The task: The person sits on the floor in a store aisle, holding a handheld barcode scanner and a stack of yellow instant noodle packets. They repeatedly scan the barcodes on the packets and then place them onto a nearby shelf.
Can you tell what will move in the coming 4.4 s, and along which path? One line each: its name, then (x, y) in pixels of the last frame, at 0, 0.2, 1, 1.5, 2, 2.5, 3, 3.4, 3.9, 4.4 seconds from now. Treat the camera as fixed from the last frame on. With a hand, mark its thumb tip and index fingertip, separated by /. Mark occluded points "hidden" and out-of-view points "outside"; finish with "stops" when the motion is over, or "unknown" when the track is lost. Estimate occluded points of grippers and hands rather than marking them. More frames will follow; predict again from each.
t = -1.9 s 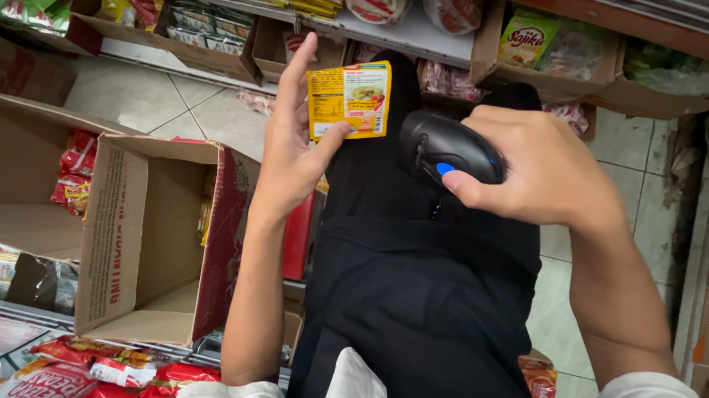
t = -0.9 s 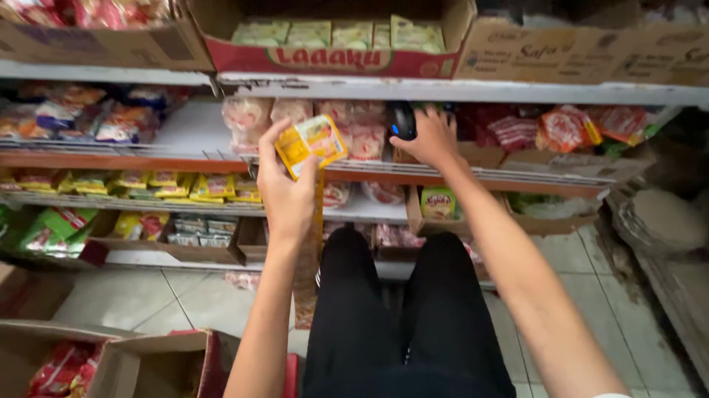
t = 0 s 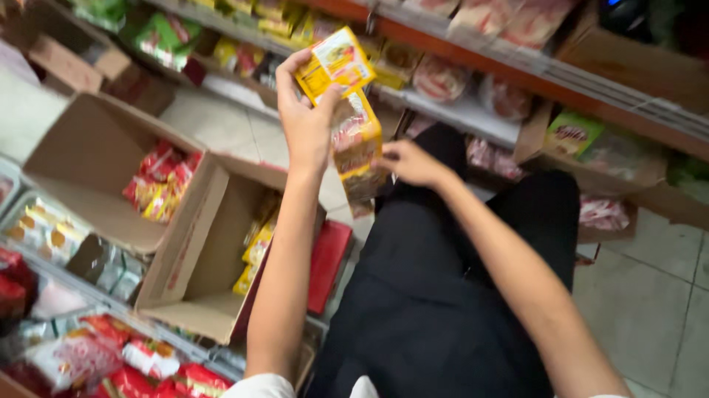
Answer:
strip of yellow Masako packets: (350, 116) (347, 142) (361, 135) (364, 150) (373, 146) (376, 155) (376, 166) (368, 138) (364, 150) (405, 112)
left hand: (339, 89)/(309, 53) (324, 125)/(305, 101) (353, 163)/(350, 153) (356, 141)/(346, 120) (353, 118)/(356, 114) (362, 136)/(362, 132) (379, 157)/(374, 144) (365, 133)/(350, 120) (336, 119)/(335, 104) (409, 121)/(394, 101)
right hand: (374, 163)/(371, 162) (370, 135)/(365, 142) (381, 89)/(349, 102) (386, 133)/(374, 123) (397, 126)/(387, 113) (388, 139)/(393, 130) (387, 145)/(391, 133) (380, 190)/(378, 177) (405, 191)/(412, 173) (446, 110)/(475, 86)

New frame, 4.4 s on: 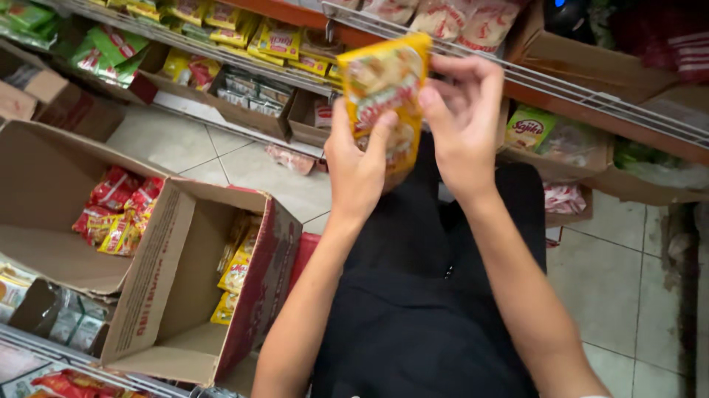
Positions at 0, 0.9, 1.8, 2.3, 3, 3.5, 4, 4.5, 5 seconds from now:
black handheld barcode scanner: (567, 15) (567, 15) (567, 15) (567, 15) (567, 15) (550, 18) (521, 105) (340, 188) (334, 185)
strip of yellow Masako packets: (385, 102) (458, 143) outside outside hidden hidden hidden hidden hidden
stack of yellow Masako packets: (236, 271) (236, 271) (236, 271) (236, 271) (236, 271) (236, 271) (236, 271) (277, 276) (277, 259)
open red and brown cardboard box: (199, 282) (199, 282) (199, 282) (199, 282) (199, 282) (199, 282) (183, 321) (264, 281) (276, 270)
left hand: (391, 111)/(373, 91) (443, 164)/(430, 103) outside outside (512, 113)/(499, 80) (545, 301)/(539, 273) (268, 225)/(252, 226) (273, 271)/(266, 264) (282, 256)/(241, 252)
right hand: (427, 97)/(456, 70) (463, 175)/(462, 155) outside outside (501, 38)/(536, 13) (525, 36)/(562, 6) (502, 132)/(516, 95) (347, 211)/(327, 207) (320, 218)/(324, 209)

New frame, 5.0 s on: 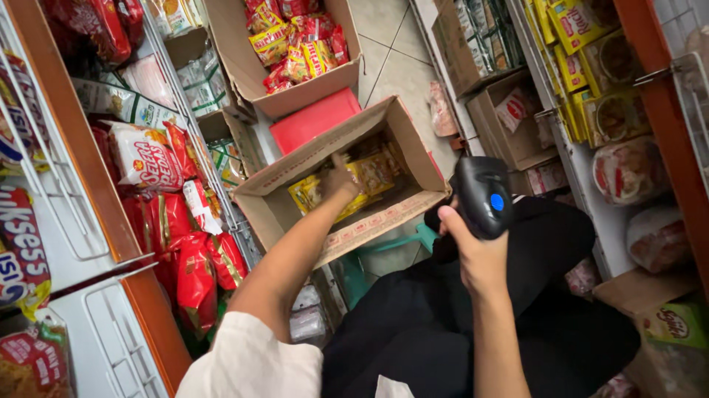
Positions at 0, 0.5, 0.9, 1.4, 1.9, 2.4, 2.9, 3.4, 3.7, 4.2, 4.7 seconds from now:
black handheld barcode scanner: (483, 199) (455, 199) (457, 193) (524, 290) (668, 312) (700, 335) (648, 330) (655, 339) (674, 350) (650, 324) (696, 341)
stack of yellow Masako packets: (352, 182) (363, 176) (448, 114) (570, 229) (560, 274) (589, 268) (520, 265) (521, 265) (517, 262) (502, 279) (497, 266)
open red and brown cardboard box: (341, 186) (327, 175) (334, 136) stops
left hand: (358, 184)/(333, 151) (368, 173)/(368, 158) (423, 149)/(432, 107) (568, 210)/(584, 182) (583, 254)/(611, 238) (561, 262)/(592, 259) (503, 268)/(514, 265) (503, 273)/(507, 265) (507, 256)/(499, 250) (512, 266)/(518, 248) (505, 247)/(507, 231)
right hand: (443, 213)/(452, 207) (423, 211)/(431, 206) (438, 203)/(440, 194) (584, 269)/(559, 231) (588, 283)/(604, 272) (602, 291)/(604, 286) (525, 293)/(551, 274) (526, 287)/(559, 274) (532, 288)/(569, 271) (529, 277)/(561, 266) (569, 294)/(584, 284)

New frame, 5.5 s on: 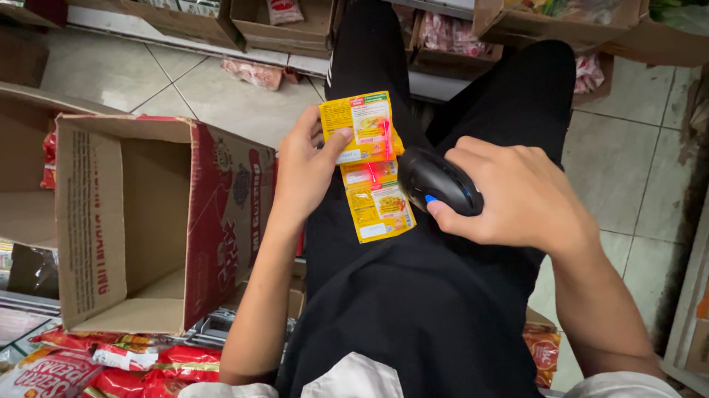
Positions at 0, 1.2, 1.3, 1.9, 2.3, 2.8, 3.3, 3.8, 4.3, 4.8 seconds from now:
black handheld barcode scanner: (439, 182) (426, 121) (419, 141) (441, 167) (448, 185) (437, 191) (480, 99) (430, 171) (448, 164) (436, 117)
stack of yellow Masako packets: (366, 160) (362, 150) (362, 148) (365, 146) (369, 144) (382, 133) (388, 144) (375, 134) (372, 132) (373, 121)
left hand: (348, 131)/(344, 118) (367, 139)/(362, 111) (362, 136)/(358, 109) (365, 128)/(360, 97) (370, 127)/(363, 94) (383, 126)/(381, 83) (385, 130)/(389, 99) (371, 117)/(366, 90) (376, 123)/(362, 81) (378, 135)/(359, 72)
right hand: (436, 209)/(453, 176) (434, 131)/(432, 120) (424, 154)/(428, 137) (435, 200)/(457, 158) (442, 216)/(466, 172) (445, 224)/(429, 177) (527, 79)/(451, 103) (432, 202)/(445, 167) (444, 195)/(463, 161) (466, 112)/(422, 121)

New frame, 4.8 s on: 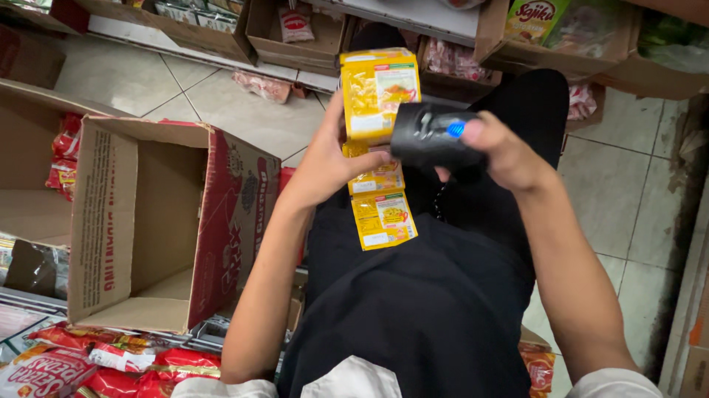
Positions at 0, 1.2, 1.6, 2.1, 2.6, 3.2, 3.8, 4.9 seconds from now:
black handheld barcode scanner: (439, 136) (443, 171) (446, 168) (445, 153) (451, 182) (446, 185) (447, 175) (484, 91)
stack of yellow Masako packets: (379, 138) (374, 151) (385, 148) (379, 156) (378, 150) (380, 149) (383, 149) (394, 142)
left hand: (383, 152)/(367, 92) (374, 121)/(367, 89) (381, 129)/(383, 91) (387, 150)/(387, 126) (385, 150)/(381, 121) (388, 149)/(383, 121) (344, 70)/(324, 47) (388, 124)/(372, 119)
right hand: (466, 133)/(425, 140) (437, 201)/(461, 160) (467, 178)/(432, 152) (448, 175)/(455, 154) (443, 210)/(462, 179) (450, 208)/(443, 174) (469, 173)/(432, 172) (536, 51)/(455, 75)

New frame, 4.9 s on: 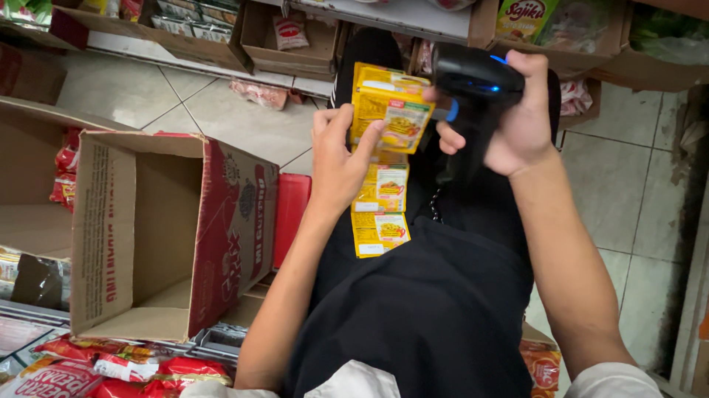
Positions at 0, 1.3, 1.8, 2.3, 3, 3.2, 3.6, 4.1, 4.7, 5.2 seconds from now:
black handheld barcode scanner: (474, 91) (430, 171) (456, 115) (423, 166) (449, 169) (444, 173) (424, 164) (426, 119) (430, 170) (452, 169)
stack of yellow Masako packets: (388, 144) (371, 150) (376, 160) (373, 159) (373, 160) (373, 158) (372, 156) (368, 153) (372, 151) (374, 151)
left hand: (381, 126)/(365, 121) (362, 118)/(356, 114) (383, 155)/(375, 113) (381, 145)/(376, 114) (381, 145)/(375, 113) (380, 144)/(376, 112) (369, 132)/(374, 110) (379, 154)/(370, 119) (377, 149)/(370, 104) (382, 148)/(374, 104)
right hand: (524, 50)/(445, 76) (434, 192)/(425, 159) (492, 108)/(429, 117) (429, 191)/(437, 163) (447, 195)/(459, 166) (447, 198)/(440, 164) (443, 162)/(411, 160) (448, 115)/(422, 118) (430, 198)/(439, 166) (453, 193)/(461, 165)

